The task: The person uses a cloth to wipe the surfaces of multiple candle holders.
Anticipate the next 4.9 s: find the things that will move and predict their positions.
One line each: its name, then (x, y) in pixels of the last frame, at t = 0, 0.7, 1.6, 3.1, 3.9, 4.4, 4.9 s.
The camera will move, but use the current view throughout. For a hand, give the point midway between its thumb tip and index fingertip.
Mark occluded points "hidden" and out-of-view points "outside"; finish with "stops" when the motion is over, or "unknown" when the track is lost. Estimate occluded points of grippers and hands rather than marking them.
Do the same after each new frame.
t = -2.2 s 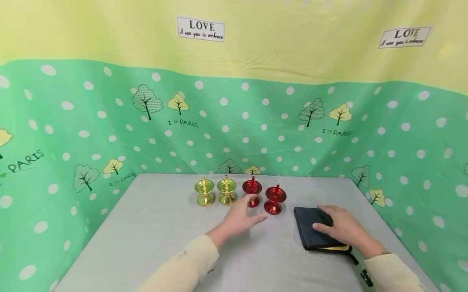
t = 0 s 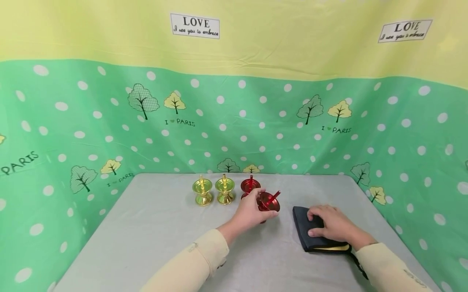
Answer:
red metallic candle holder: (267, 204) (255, 209) (243, 208) (240, 217) (238, 217) (217, 210) (231, 220)
dark gray and yellow cloth: (320, 230) (318, 227) (322, 212) (269, 219) (275, 214) (293, 217) (257, 223)
left hand: (269, 201) (258, 207) (246, 206) (247, 219) (246, 221) (224, 206) (237, 210)
right hand: (308, 230) (301, 220) (326, 194) (249, 224) (249, 217) (285, 197) (246, 221)

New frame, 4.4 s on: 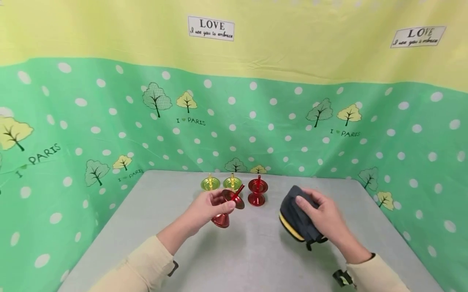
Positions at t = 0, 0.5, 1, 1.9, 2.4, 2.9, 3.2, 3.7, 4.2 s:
red metallic candle holder: (227, 207) (240, 218) (242, 221) (251, 212) (246, 210) (243, 219) (244, 225) (250, 215) (245, 216)
dark gray and yellow cloth: (301, 217) (266, 220) (265, 225) (276, 214) (270, 214) (267, 222) (269, 226) (274, 213) (267, 214)
left hand: (233, 203) (246, 208) (248, 212) (248, 206) (245, 203) (245, 210) (246, 214) (251, 209) (248, 206)
right hand: (293, 197) (256, 219) (252, 225) (255, 213) (250, 216) (252, 229) (255, 235) (258, 215) (252, 217)

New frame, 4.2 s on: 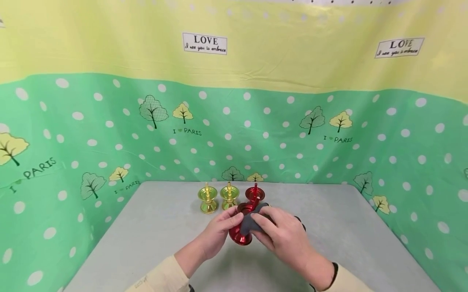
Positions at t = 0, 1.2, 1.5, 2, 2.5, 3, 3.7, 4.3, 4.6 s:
red metallic candle holder: (242, 224) (246, 219) (245, 222) (248, 218) (249, 207) stops
dark gray and yellow cloth: (263, 221) (268, 218) (266, 221) (272, 218) (273, 203) stops
left hand: (245, 214) (249, 214) (247, 218) (245, 216) (247, 207) (243, 203) (241, 201) (244, 205) (246, 204)
right hand: (248, 225) (257, 223) (254, 228) (263, 216) (265, 205) (264, 198) (264, 202) (269, 196) (267, 196)

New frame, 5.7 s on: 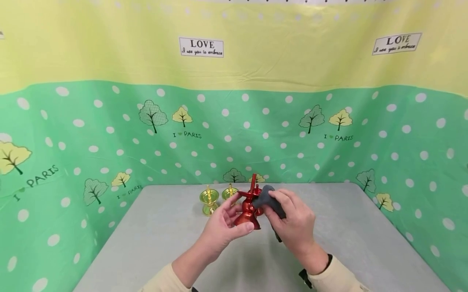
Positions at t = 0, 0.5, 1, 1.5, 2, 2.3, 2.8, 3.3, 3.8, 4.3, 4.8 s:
dark gray and yellow cloth: (271, 204) (271, 205) (270, 206) (267, 208) (268, 210) (262, 215) (266, 218) (260, 230) stops
left hand: (245, 208) (247, 208) (246, 211) (245, 210) (243, 209) (241, 207) (235, 200) (238, 209) stops
right hand: (265, 199) (264, 202) (264, 202) (261, 204) (262, 208) (253, 216) (259, 210) (250, 222) (255, 216) stops

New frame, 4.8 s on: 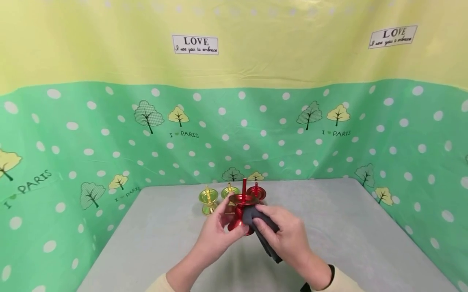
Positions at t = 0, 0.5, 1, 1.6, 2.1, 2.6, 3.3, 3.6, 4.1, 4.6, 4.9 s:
left hand: (238, 208) (241, 212) (240, 210) (236, 209) (236, 210) (249, 220) (239, 212) (237, 209) (239, 211) (239, 210) (236, 209)

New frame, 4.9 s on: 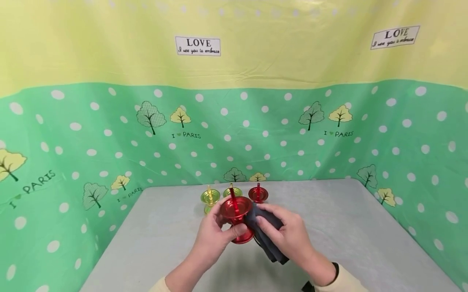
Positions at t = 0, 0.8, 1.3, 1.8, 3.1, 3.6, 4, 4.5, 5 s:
dark gray and yellow cloth: (268, 230) (263, 246) (262, 246) (259, 240) (260, 240) (257, 241) (257, 238) (266, 246) (262, 247)
right hand: (254, 216) (248, 235) (247, 241) (248, 242) (249, 240) (245, 246) (246, 243) (250, 239) (249, 237)

